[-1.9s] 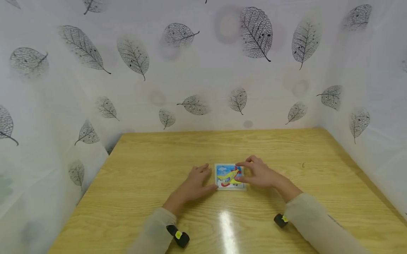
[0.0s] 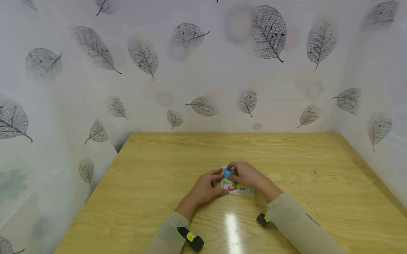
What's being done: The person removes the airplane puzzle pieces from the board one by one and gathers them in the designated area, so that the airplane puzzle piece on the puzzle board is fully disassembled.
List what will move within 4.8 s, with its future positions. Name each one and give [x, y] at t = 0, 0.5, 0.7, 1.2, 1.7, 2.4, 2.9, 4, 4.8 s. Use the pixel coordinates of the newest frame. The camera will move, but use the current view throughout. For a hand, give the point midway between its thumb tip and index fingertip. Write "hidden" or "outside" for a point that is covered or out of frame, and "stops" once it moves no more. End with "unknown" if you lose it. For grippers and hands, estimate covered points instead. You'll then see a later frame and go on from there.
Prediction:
blue puzzle piece with cloud: [228, 173] [228, 173] [228, 172] [227, 172] [227, 172] [230, 173] [235, 174] [257, 170] [257, 171]
right hand: [228, 174] [228, 173] [228, 173] [227, 172] [227, 171] [232, 171] [238, 172] [258, 170] [258, 170]

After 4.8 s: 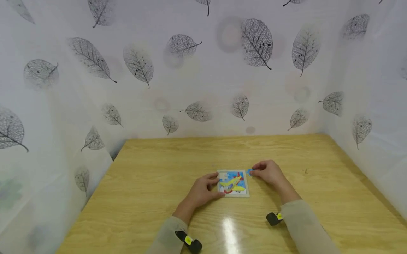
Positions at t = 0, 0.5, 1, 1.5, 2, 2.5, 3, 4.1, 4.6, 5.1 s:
blue sky puzzle piece: [232, 176] [232, 176] [232, 176] [231, 176] [231, 175] [231, 175] [232, 174] [247, 169] [256, 169] [264, 171]
right hand: [252, 171] [248, 168] [234, 171] [226, 175] [224, 176] [229, 172] [231, 171] [248, 169] [257, 167] [263, 169]

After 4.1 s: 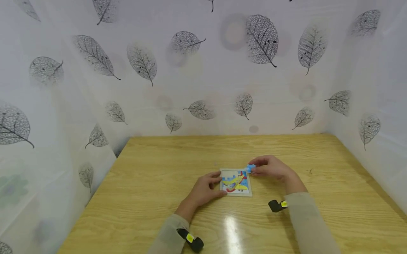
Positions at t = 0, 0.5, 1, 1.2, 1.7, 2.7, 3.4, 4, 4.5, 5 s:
blue sky puzzle piece: [251, 169] [259, 168] [267, 170] [267, 170] [266, 172] hidden hidden hidden hidden hidden
right hand: [251, 168] [261, 167] [267, 169] [267, 170] [269, 170] [254, 170] [239, 177] [239, 177] [241, 172] [247, 170]

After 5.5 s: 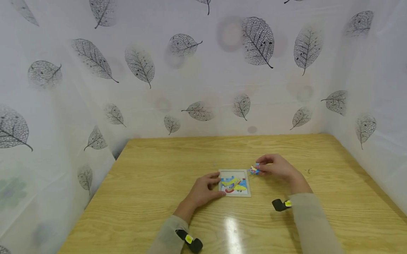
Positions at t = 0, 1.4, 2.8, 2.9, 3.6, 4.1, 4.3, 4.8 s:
puzzle piece with red airplane tail: [256, 168] [280, 169] [282, 171] stops
right hand: [257, 166] [280, 167] [273, 161] [271, 161] [257, 163] [246, 168] [241, 169] [233, 174]

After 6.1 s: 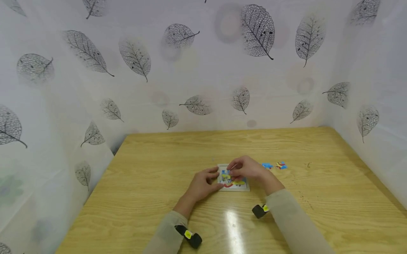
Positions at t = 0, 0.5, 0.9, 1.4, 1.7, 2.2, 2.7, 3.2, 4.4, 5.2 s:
puzzle piece with yellow airplane nose: [226, 176] [234, 172] [243, 172] [252, 173] stops
right hand: [228, 172] [238, 171] [247, 172] [255, 173] [255, 173] [254, 172] [254, 170] [247, 167] [233, 172] [239, 173]

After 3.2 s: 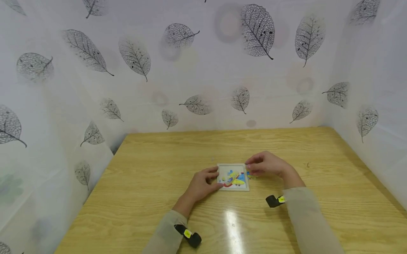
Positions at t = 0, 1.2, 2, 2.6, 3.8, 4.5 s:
puzzle piece with yellow airplane fuselage: [233, 176] [233, 176] [239, 176] [246, 173] [264, 171] [266, 173]
right hand: [247, 167] [232, 172] [238, 173] [248, 170] [267, 170] [271, 175]

